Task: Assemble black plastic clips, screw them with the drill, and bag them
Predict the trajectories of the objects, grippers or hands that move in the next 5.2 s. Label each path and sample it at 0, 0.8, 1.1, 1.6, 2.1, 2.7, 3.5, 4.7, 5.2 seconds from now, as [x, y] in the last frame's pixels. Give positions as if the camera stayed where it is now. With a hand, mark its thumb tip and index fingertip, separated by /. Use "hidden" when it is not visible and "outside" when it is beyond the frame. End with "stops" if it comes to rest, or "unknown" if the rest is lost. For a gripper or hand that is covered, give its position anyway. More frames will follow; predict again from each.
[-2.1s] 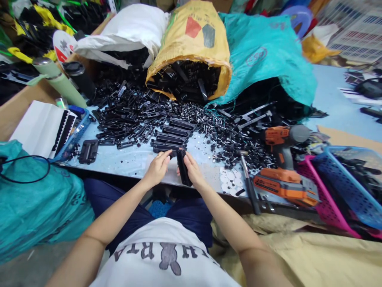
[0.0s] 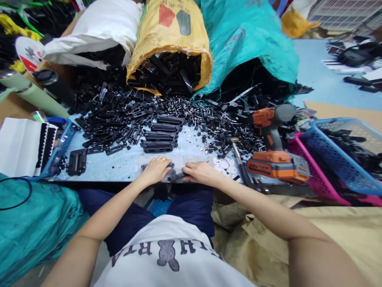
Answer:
black plastic clip: [159, 166] [166, 165] [177, 167] [177, 167] [171, 168] [170, 171] [170, 171] [185, 237] [172, 178]
black plastic clip arm: [182, 175] [188, 172] [196, 174] [197, 173] [197, 173] [190, 174] [191, 174] [206, 235] hidden
small metal screw: hidden hidden hidden [200, 141] [187, 162] [185, 166] hidden hidden hidden
left hand: [171, 169]/[173, 162] [191, 159]/[192, 149] [202, 133]/[203, 135] [154, 158]/[158, 159] [159, 165]/[163, 162] [157, 166]/[161, 163] [170, 177]/[165, 175] [169, 216]/[174, 214] [176, 190]/[172, 164]
right hand: [185, 177]/[187, 172] [189, 174]/[191, 169] [200, 165]/[200, 161] [200, 142]/[198, 141] [190, 163]/[188, 163] [188, 169]/[185, 166] [183, 177]/[179, 164] [212, 224]/[202, 219] [198, 158]/[203, 148]

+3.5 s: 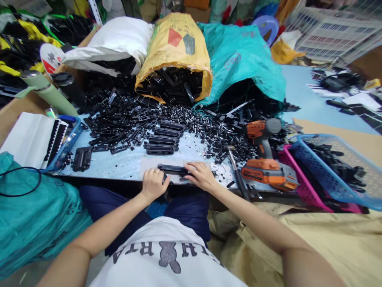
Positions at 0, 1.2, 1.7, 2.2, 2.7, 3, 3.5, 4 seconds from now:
orange and grey cordless drill: [264, 143] [264, 143] [264, 143] [263, 141] [226, 117] [181, 101] [174, 103] [167, 114]
black plastic clip: [172, 169] [187, 217] [174, 173] hidden hidden hidden hidden hidden
black plastic clip arm: [190, 175] [203, 227] hidden hidden hidden hidden hidden hidden
left hand: [171, 175]/[165, 174] [172, 203]/[175, 206] [177, 186]/[174, 163] [184, 133]/[174, 126] [187, 138]/[179, 127] [188, 139]/[180, 128] [188, 140]/[180, 127] [184, 155]/[172, 140]
right hand: [183, 176]/[179, 164] [209, 210]/[200, 210] [198, 158]/[202, 149] [245, 136]/[251, 139] [211, 123]/[211, 115] [173, 111]/[177, 110] [169, 115]/[172, 114] [163, 126]/[165, 125]

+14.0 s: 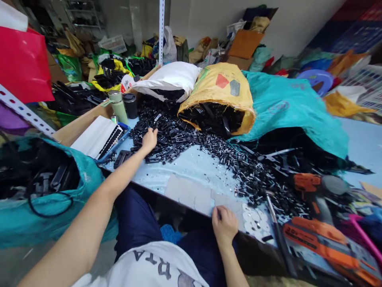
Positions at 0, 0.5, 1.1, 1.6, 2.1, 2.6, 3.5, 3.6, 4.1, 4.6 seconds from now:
slotted black plastic strip: [155, 122] [175, 182] [176, 178] [175, 181] [184, 182] hidden hidden hidden hidden hidden
black plastic clip: hidden hidden hidden [179, 130] [180, 135] [199, 190] [197, 183] [198, 183] [198, 184] [191, 185]
left hand: [155, 133]/[153, 132] [171, 186]/[173, 180] [171, 184]/[174, 179] [171, 185]/[171, 180] [185, 186]/[185, 181] [186, 164]/[186, 161] [189, 180]/[193, 172] [190, 183]/[195, 175] [189, 182]/[194, 174] [183, 185]/[181, 172]
right hand: [215, 209]/[214, 209] [191, 157]/[190, 156] [175, 119]/[186, 121] [178, 139]/[185, 130] [182, 141]/[187, 137] [202, 195]/[193, 191] [196, 191]/[197, 176] [195, 193]/[195, 177] [193, 192]/[196, 176] [239, 154]/[242, 148]

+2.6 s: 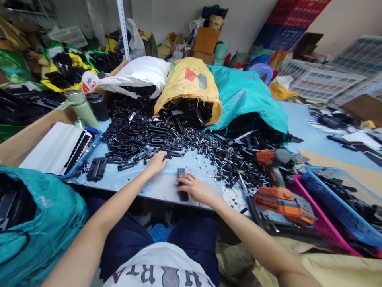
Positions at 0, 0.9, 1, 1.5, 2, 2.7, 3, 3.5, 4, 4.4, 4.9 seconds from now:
black plastic clip: [182, 183] [178, 178] [180, 178] [179, 178] [174, 180] [168, 182] [170, 182] [169, 185] stops
black plastic clip arm: hidden hidden hidden hidden hidden [212, 156] [197, 187] [207, 183] [198, 185] stops
small metal screw: hidden hidden hidden hidden hidden hidden hidden hidden [204, 163] [200, 161] [185, 179]
left hand: [168, 160]/[167, 157] [171, 176]/[174, 167] [172, 179]/[176, 169] [171, 178]/[175, 169] [167, 181]/[163, 169] [189, 179]/[192, 170] [178, 187]/[183, 181] [183, 195]/[182, 184] [153, 163]/[153, 160] [154, 178]/[155, 182] [153, 181]/[156, 186]
right hand: [186, 187]/[177, 186] [180, 185]/[179, 170] [178, 188]/[177, 172] [177, 187]/[177, 171] [214, 142]/[216, 136] [201, 174]/[201, 163] [193, 199]/[192, 194] [190, 194]/[192, 191] [201, 166]/[201, 165] [199, 162]/[198, 161] [186, 179]/[185, 179]

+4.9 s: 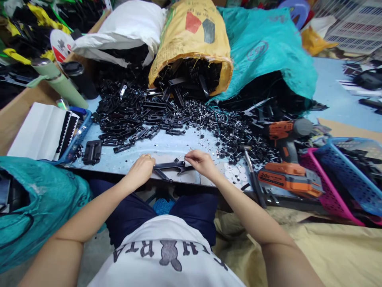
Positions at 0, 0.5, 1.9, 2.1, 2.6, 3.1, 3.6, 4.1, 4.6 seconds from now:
black plastic clip: [169, 166] [169, 166] [169, 167] [169, 166] [169, 168] [173, 168] [182, 171] [183, 202] [187, 159]
black plastic clip arm: [192, 168] [192, 168] [192, 168] [192, 168] [192, 168] [199, 177] [199, 173] [211, 204] hidden
left hand: [150, 163]/[154, 168] [155, 164]/[157, 167] [163, 171]/[159, 177] [163, 170]/[160, 176] [165, 173]/[161, 176] [185, 181]/[183, 166] [179, 170]/[173, 168] [177, 184]/[172, 189] [190, 169]/[188, 153]
right hand: [185, 159]/[184, 159] [187, 161]/[184, 161] [157, 168]/[151, 160] [158, 166]/[152, 158] [158, 168]/[154, 159] [189, 176]/[185, 166] [193, 178]/[203, 175] [206, 200]/[204, 197] [189, 135]/[188, 133]

